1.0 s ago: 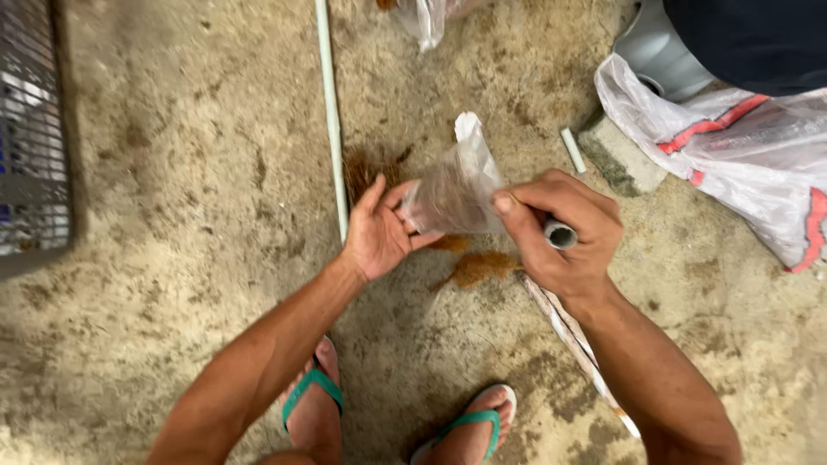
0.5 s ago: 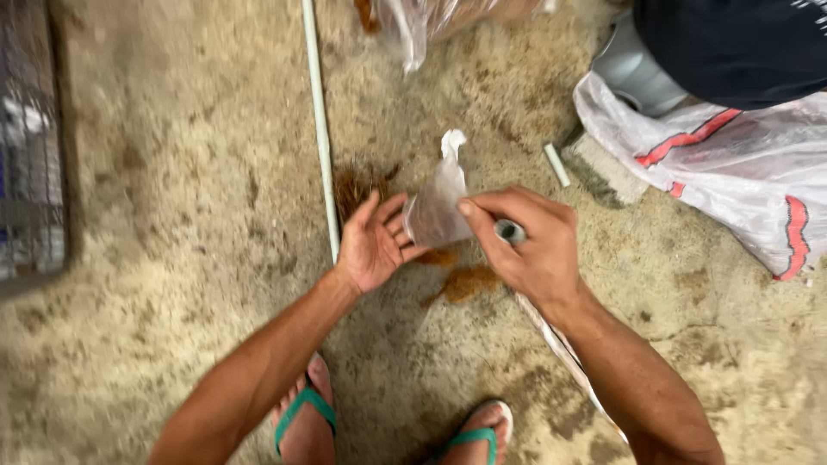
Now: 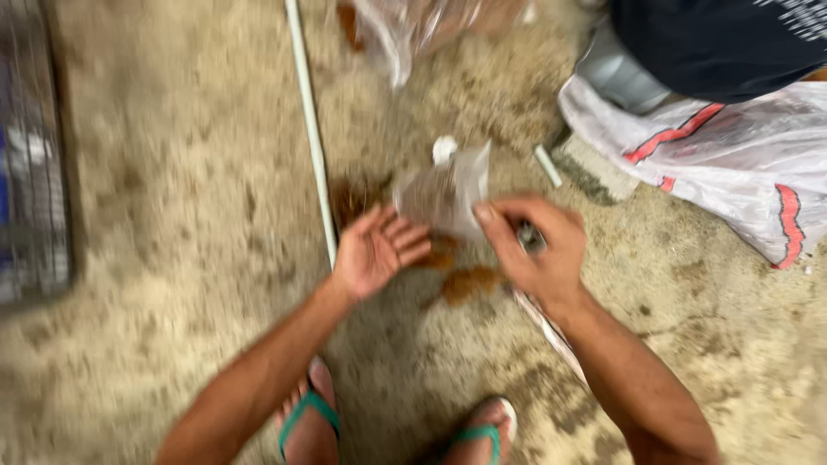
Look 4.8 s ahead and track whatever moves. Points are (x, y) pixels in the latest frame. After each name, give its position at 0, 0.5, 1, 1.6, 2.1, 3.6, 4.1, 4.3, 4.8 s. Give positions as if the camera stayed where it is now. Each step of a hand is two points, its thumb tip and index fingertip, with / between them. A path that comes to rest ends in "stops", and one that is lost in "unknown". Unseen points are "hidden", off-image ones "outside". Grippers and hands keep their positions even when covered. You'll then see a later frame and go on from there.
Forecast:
clear plastic bag: (443, 196) (471, 206) (465, 210) (454, 224) (454, 220) (514, 135) (406, 133) stops
coarse brown fibre bunch: (430, 203) (441, 208) (440, 220) (436, 232) (429, 238) (370, 251) stops
grey PVC pipe: (529, 235) (572, 208) (548, 218) (521, 229) (539, 212) (613, 145) (518, 272) (502, 287) (539, 298)
orange coconut fibre tuft: (470, 283) (470, 283) (470, 283) (470, 283) (470, 283) (470, 283) (470, 283) (465, 291) (483, 297)
thin pale strand: hidden hidden hidden hidden hidden (295, 317) (298, 310) (299, 307) (301, 301)
left hand: (376, 203)/(405, 202) (389, 203)/(390, 213) (410, 230)/(407, 212) (418, 235)/(408, 225) (407, 245)/(390, 226) (361, 262)/(350, 247) (370, 318)/(335, 278) (332, 289)/(324, 263) (321, 298)/(306, 269)
right hand: (478, 209)/(483, 206) (543, 196)/(543, 204) (532, 200)/(533, 206) (502, 214)/(502, 217) (514, 198)/(513, 209) (605, 118)/(589, 132) (494, 274)/(500, 264) (479, 291)/(489, 277) (508, 299)/(512, 297)

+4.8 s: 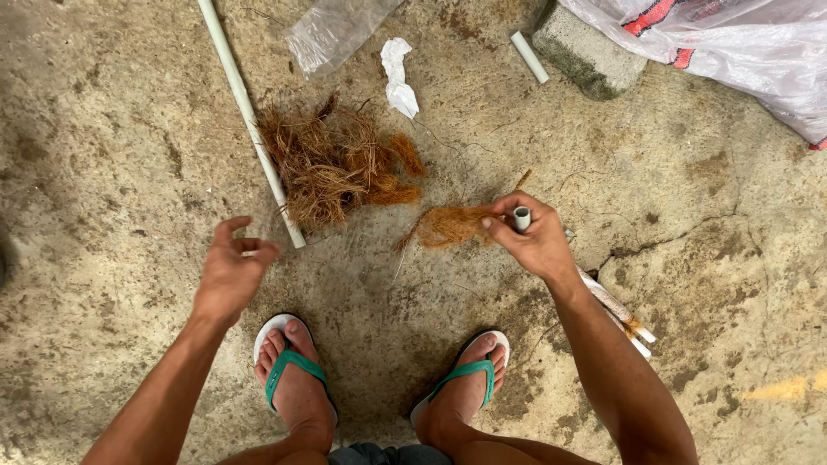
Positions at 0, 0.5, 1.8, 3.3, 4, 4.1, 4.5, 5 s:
grey PVC pipe: (521, 217) (509, 201) (550, 206) (524, 258) (520, 246) (520, 244) (518, 236) (513, 241)
orange coconut fibre tuft: (452, 225) (448, 216) (469, 232) (460, 256) (447, 253) (447, 253) (462, 244) (466, 241)
thin pale strand: (252, 253) (320, 187) (433, 264) (465, 248) (447, 255) (445, 255) hidden hidden
left hand: (272, 249)/(252, 218) (294, 278)/(308, 262) (356, 319)/(372, 300) (449, 261)/(450, 252) (468, 288)/(461, 248) (464, 282)/(457, 245) (446, 256)/(451, 243) (431, 253)/(442, 250)
right hand: (486, 223)/(491, 220) (479, 203)/(478, 187) (499, 226)/(500, 209) (485, 282)/(482, 232) (473, 258)/(479, 242) (473, 256)/(479, 242) (472, 257)/(476, 233) (471, 263)/(465, 228)

